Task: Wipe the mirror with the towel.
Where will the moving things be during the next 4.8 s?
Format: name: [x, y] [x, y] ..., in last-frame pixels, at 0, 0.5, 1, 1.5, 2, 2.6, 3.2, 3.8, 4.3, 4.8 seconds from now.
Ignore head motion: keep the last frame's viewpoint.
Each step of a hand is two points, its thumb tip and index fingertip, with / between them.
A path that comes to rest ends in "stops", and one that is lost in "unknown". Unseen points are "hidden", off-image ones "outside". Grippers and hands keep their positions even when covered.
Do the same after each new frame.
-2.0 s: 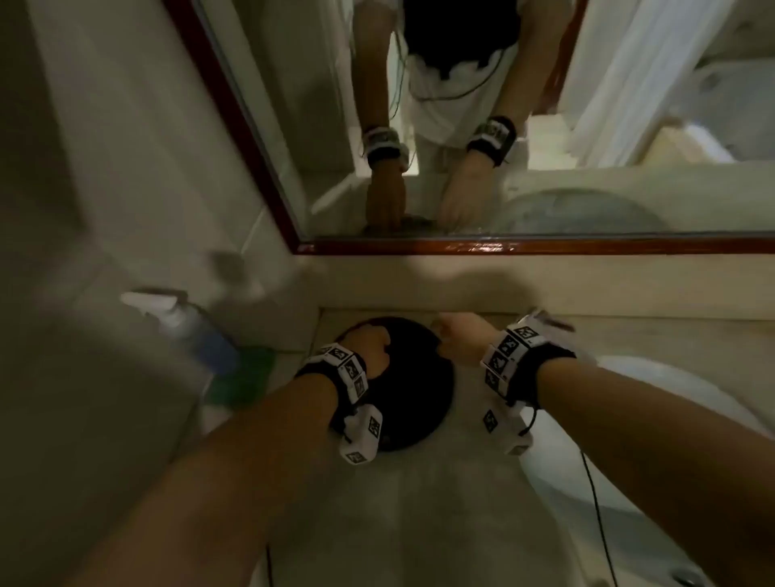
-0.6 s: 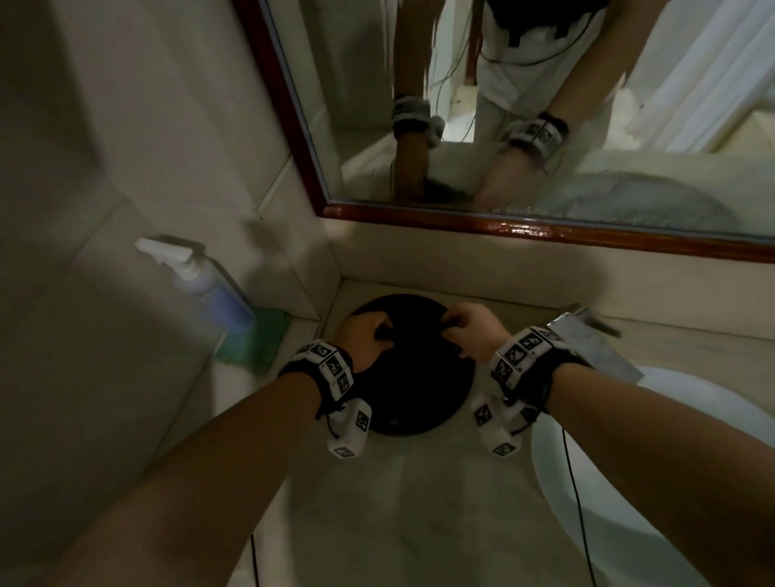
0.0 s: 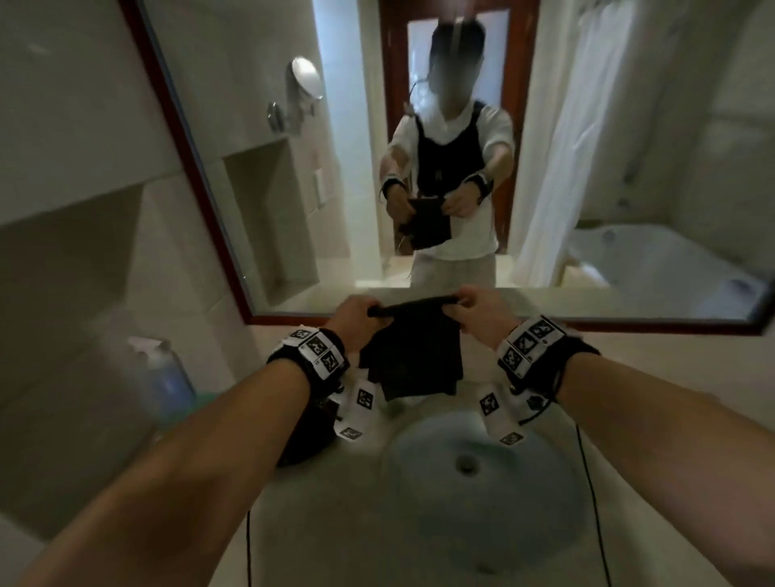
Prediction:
black towel: [413, 347] [657, 237] [718, 94] outside outside outside outside outside outside outside
left hand: [389, 319]/[387, 322] [599, 200]/[617, 202] [664, 66]/[667, 57] [730, 11]/[744, 2] outside outside [670, 21]/outside stops
right hand: [442, 306]/[441, 307] [713, 180]/[717, 181] outside outside outside [745, 61]/outside [739, 36]/outside outside outside outside

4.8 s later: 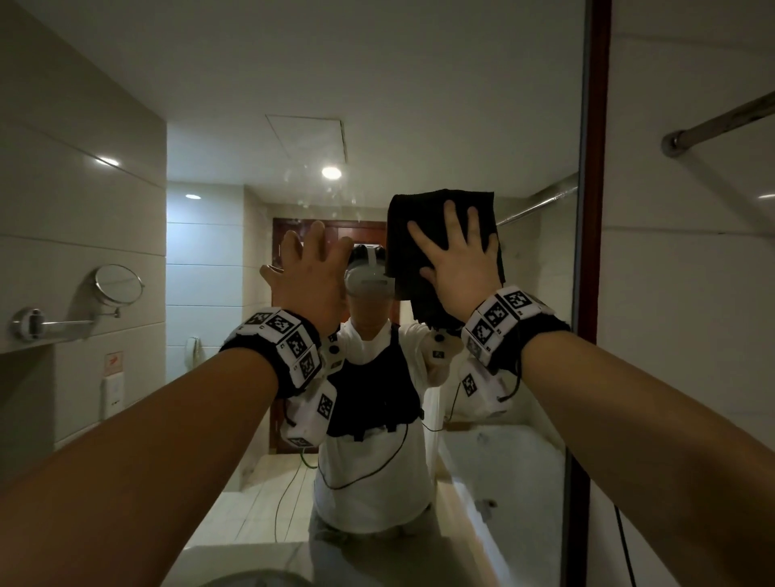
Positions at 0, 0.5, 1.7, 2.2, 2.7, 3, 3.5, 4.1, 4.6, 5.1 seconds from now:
black towel: [443, 243] [446, 304] [528, 201] [489, 228] [466, 298] [450, 209] [443, 228] [427, 328] [529, 314] [527, 316]
left hand: [344, 305]/[347, 247] [345, 310]/[346, 246] [357, 261]/[358, 221] [363, 256]/[357, 218] [362, 283]/[356, 223] [359, 282]/[354, 223] [357, 280]/[357, 225] [368, 310]/[364, 269] [368, 315]/[367, 271] [363, 317]/[363, 269]
right hand: [423, 268]/[414, 218] [422, 333]/[414, 280] [500, 223]/[509, 173] [463, 256]/[457, 206] [448, 337]/[429, 288] [424, 240]/[419, 185] [415, 259]/[413, 205] [406, 362]/[397, 310] [500, 337]/[510, 284] [511, 325]/[516, 284]

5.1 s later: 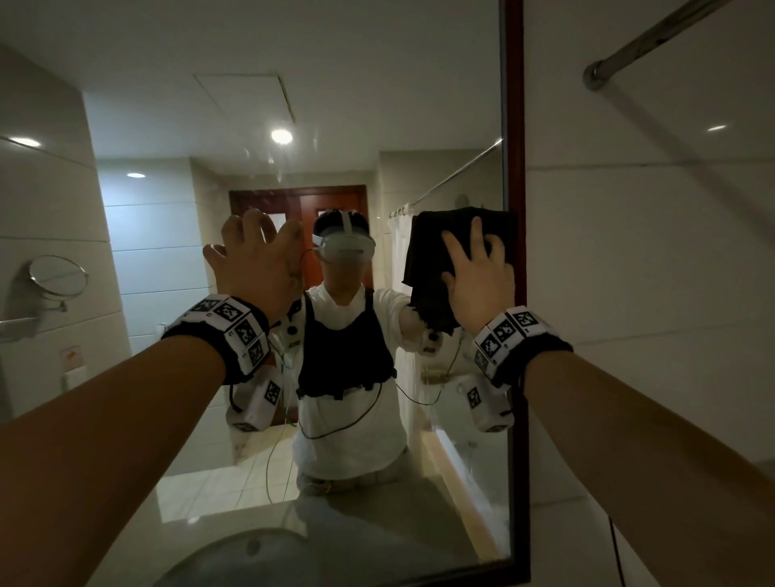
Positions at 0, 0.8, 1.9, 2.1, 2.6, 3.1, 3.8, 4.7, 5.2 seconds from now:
black towel: [461, 264] [457, 181] [403, 318] [402, 274] [385, 246] [412, 318] [460, 281] [465, 334] [441, 356]
left hand: [297, 281]/[290, 232] [292, 277]/[291, 238] [297, 303]/[300, 249] [289, 308]/[300, 248] [294, 306]/[301, 245] [300, 328]/[308, 279] [301, 340]/[309, 280] [303, 348]/[310, 295] [305, 384]/[304, 313]
right hand: [447, 274]/[448, 234] [443, 199]/[441, 150] [395, 355]/[370, 311] [388, 304]/[367, 261] [375, 279]/[354, 233] [401, 348]/[386, 304] [445, 296]/[443, 253] [451, 353]/[453, 308] [419, 371]/[423, 332]

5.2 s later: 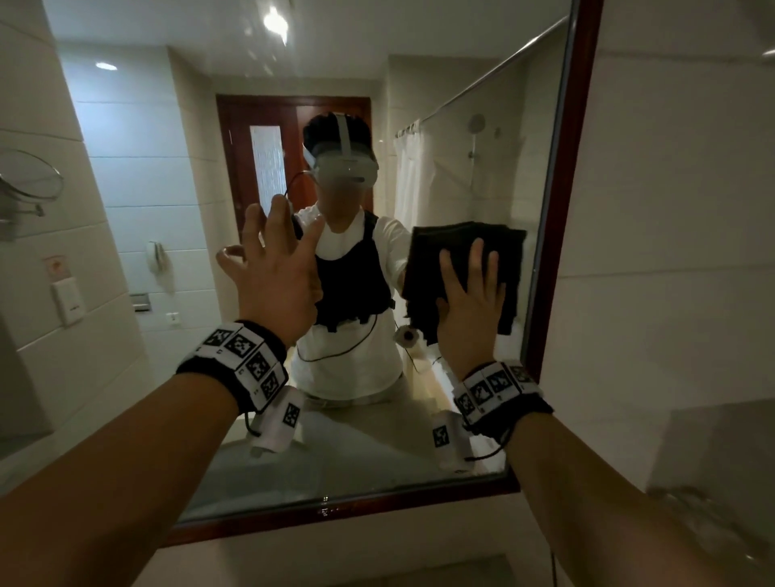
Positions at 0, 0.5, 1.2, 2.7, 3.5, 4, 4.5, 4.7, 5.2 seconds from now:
black towel: [464, 278] [476, 266] [404, 284] [488, 247] [414, 202] [412, 287] [406, 317] [415, 316] [487, 283]
left hand: [313, 300]/[313, 220] [315, 305]/[313, 223] [312, 303]/[314, 220] [310, 300]/[313, 220] [316, 297]/[312, 219] [303, 336]/[304, 280] [321, 348]/[307, 289] stops
right hand: [439, 293]/[445, 251] [458, 290]/[458, 243] [391, 324]/[376, 276] [465, 265]/[474, 217] [392, 240]/[385, 184] [395, 318]/[386, 268] [391, 340]/[383, 303] [401, 343]/[394, 304] [470, 297]/[476, 254]

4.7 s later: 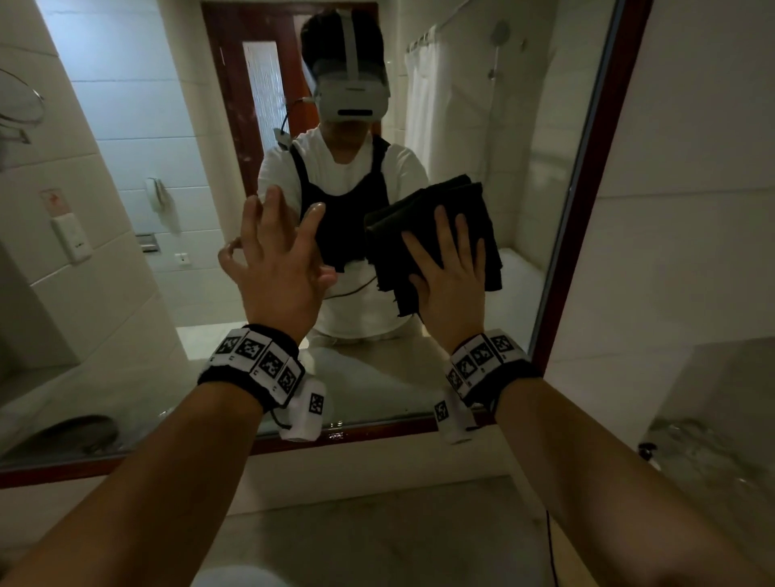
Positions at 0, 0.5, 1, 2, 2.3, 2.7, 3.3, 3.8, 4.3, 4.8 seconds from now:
black towel: [434, 242] [516, 204] [493, 292] [439, 303] [498, 281] [507, 211] [486, 166] [454, 262] [441, 294] [453, 334]
left hand: [332, 277]/[314, 209] [330, 279]/[314, 209] [328, 277]/[314, 210] [327, 277]/[315, 208] [328, 278]/[316, 209] [330, 276]/[317, 207] [329, 279]/[315, 207] [326, 281]/[317, 217] [334, 328]/[309, 269] [332, 325]/[310, 267]
right hand: [417, 271]/[410, 229] [495, 221]/[505, 169] [471, 308]/[486, 267] [420, 331]/[417, 294] [473, 301]/[484, 262] [482, 229]/[491, 182] [456, 196]/[465, 138] [443, 276]/[439, 246] [423, 307]/[433, 278] [438, 351]/[447, 326]

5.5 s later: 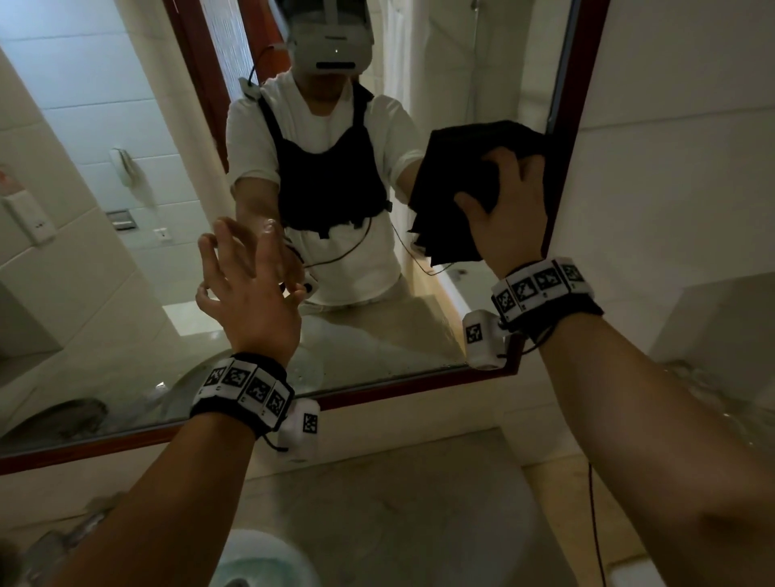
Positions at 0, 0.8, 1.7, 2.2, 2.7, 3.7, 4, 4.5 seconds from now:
black towel: [477, 190] [472, 299] [471, 220] [471, 269] [472, 310] [415, 342] [414, 344] [430, 343]
left hand: [297, 291]/[263, 227] [303, 285]/[262, 229] [302, 289]/[268, 229] [317, 339]/[290, 287] [317, 333]/[290, 285] [355, 361]/[364, 340] [366, 360]/[370, 337] [334, 379]/[338, 346]
right hand: [461, 195]/[486, 163] [457, 310]/[477, 288] [457, 225]/[482, 196] [456, 277]/[488, 257] [457, 322]/[486, 306] [426, 355]/[415, 334] [415, 357]/[414, 333] [435, 365]/[432, 338]

